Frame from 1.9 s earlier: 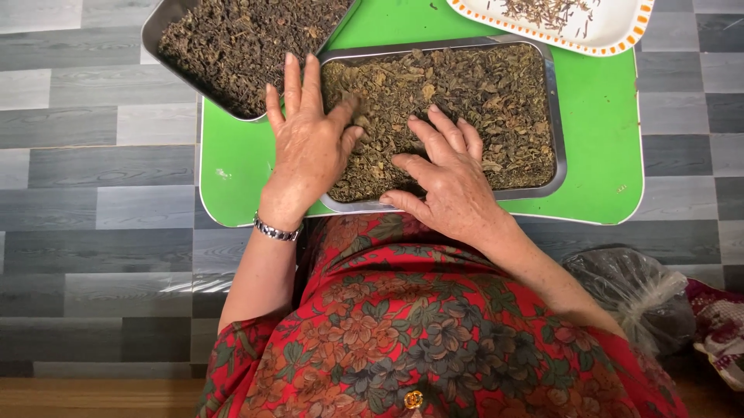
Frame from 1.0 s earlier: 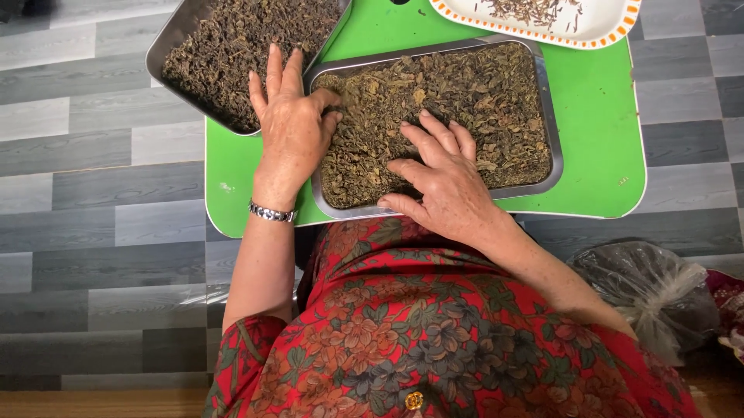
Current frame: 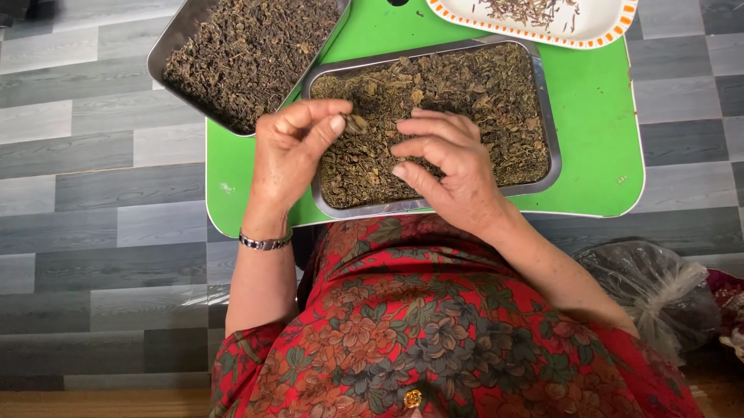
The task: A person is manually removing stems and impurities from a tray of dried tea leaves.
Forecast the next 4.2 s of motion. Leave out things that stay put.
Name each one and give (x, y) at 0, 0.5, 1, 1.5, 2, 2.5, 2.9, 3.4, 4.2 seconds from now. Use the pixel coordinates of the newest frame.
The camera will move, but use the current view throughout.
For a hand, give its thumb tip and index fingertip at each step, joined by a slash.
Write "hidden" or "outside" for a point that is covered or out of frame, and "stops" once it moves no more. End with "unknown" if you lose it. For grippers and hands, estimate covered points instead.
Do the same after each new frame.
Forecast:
dried tea leaf with stem: (356, 123) (369, 151) hidden hidden hidden hidden hidden hidden hidden
left hand: (345, 118)/(352, 109) (359, 149)/(362, 131) (353, 136)/(354, 121) (378, 151)/(373, 134) (373, 126)/(370, 91) (373, 136)/(372, 123) (363, 174)/(365, 173) (373, 137)/(372, 125) (327, 109)/(354, 112)
right hand: (396, 164)/(394, 154) (380, 158)/(377, 143) (445, 138)/(436, 137) (422, 167)/(422, 165) (424, 167)/(424, 166) (423, 169)/(423, 170) (418, 170)/(419, 167) stops

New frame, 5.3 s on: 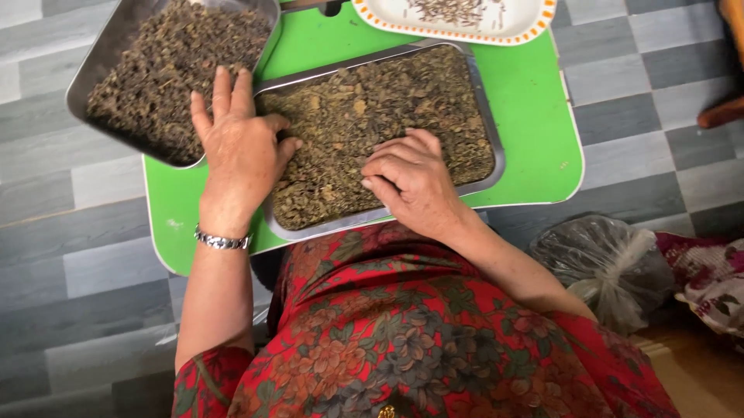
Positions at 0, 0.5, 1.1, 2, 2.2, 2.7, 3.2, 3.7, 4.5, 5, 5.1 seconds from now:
left hand: (299, 143)/(289, 130) (303, 140)/(298, 144) (292, 134)/(286, 132) (256, 124)/(261, 110) (252, 121)/(256, 109) (248, 123)/(252, 110) (248, 123)/(252, 111) (253, 123)/(256, 112) (316, 153)/(303, 131) (315, 155)/(304, 143) (318, 155)/(310, 144)
right hand: (361, 177)/(365, 177) (362, 177)/(366, 177) (296, 116)/(305, 114) (335, 104)/(321, 106) (339, 114)/(316, 105) (310, 122)/(319, 118) (323, 119)/(320, 118) (336, 130)/(323, 132) (313, 138)/(313, 146) (319, 140)/(314, 147) (319, 140)/(315, 148)

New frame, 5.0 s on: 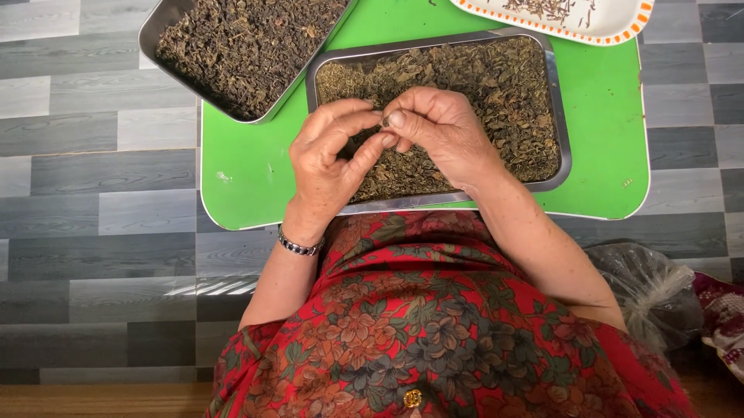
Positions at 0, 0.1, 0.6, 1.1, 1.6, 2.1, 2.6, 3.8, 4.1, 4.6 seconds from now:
left hand: (388, 130)/(381, 116) (391, 131)/(386, 118) (330, 94)/(324, 97) (327, 87)/(326, 90) (385, 122)/(385, 120) (402, 141)/(401, 121) (361, 91)/(364, 88) (393, 123)/(398, 127) (401, 139)/(407, 142) (403, 159)/(406, 152)
right hand: (392, 116)/(383, 123) (392, 116)/(383, 125) (426, 110)/(431, 122) (420, 134)/(425, 128) (441, 150)/(440, 150) (433, 155)/(438, 151) (434, 156)/(439, 150) (431, 151)/(428, 142) (417, 144)/(406, 128) (403, 148)/(398, 141)

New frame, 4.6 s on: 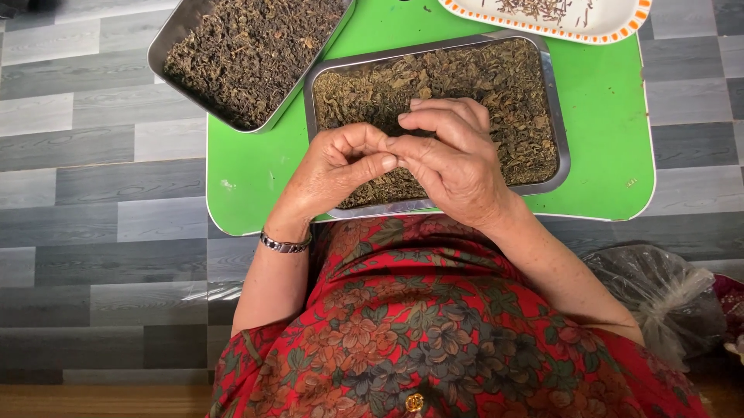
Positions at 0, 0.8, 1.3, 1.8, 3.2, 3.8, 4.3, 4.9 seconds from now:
left hand: (397, 162)/(400, 156) (337, 134)/(334, 129) (349, 145)/(345, 140) (372, 174)/(374, 158) (373, 161)/(374, 151) (384, 157)/(382, 140) (57, 107)/(27, 89) (379, 148)/(377, 152)
right hand: (395, 152)/(390, 145) (363, 178)/(374, 167) (370, 117)/(371, 111) (405, 166)/(398, 160) (408, 168)/(410, 163) stops

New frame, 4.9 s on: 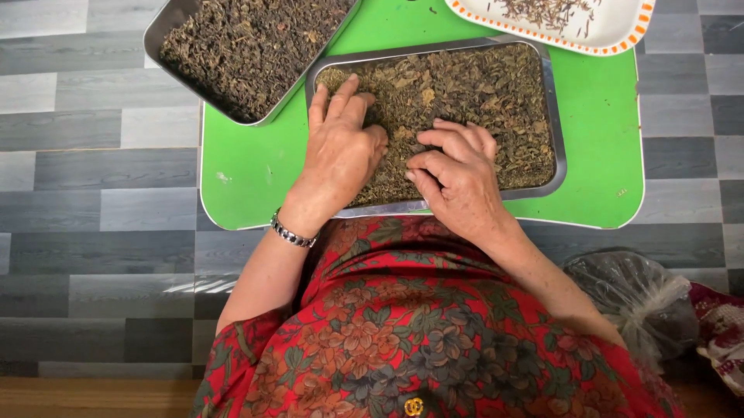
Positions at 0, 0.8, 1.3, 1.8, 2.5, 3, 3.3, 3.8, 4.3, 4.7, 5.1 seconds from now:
left hand: (379, 149)/(377, 153) (375, 158)/(375, 153) (380, 154)/(377, 161) (380, 149)/(373, 156) (369, 151)/(368, 153) (329, 119)/(334, 120) (253, 84)/(245, 68) (392, 173)/(385, 148) (364, 132)/(357, 137) (377, 169)/(382, 157) (354, 146)/(366, 157)
right hand: (411, 172)/(412, 168) (412, 170)/(412, 168) (407, 172)/(411, 169) (406, 173)/(410, 170) (406, 171)/(410, 168) (407, 171)/(410, 168) (410, 169)/(414, 164) (424, 164)/(429, 159) stops

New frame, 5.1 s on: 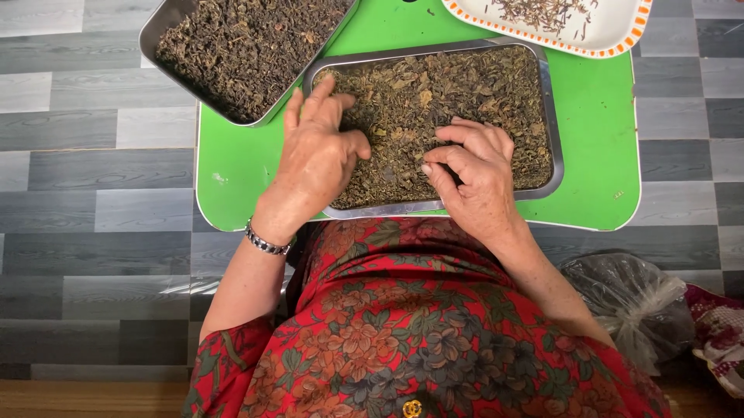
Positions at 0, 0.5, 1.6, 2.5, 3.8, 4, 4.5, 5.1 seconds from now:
left hand: (352, 145)/(364, 156) (375, 170)/(371, 162) (384, 157)/(384, 160) (378, 165)/(378, 157) (382, 169)/(385, 162) (373, 174)/(379, 157) (370, 172)/(373, 158) (363, 162)/(374, 144)

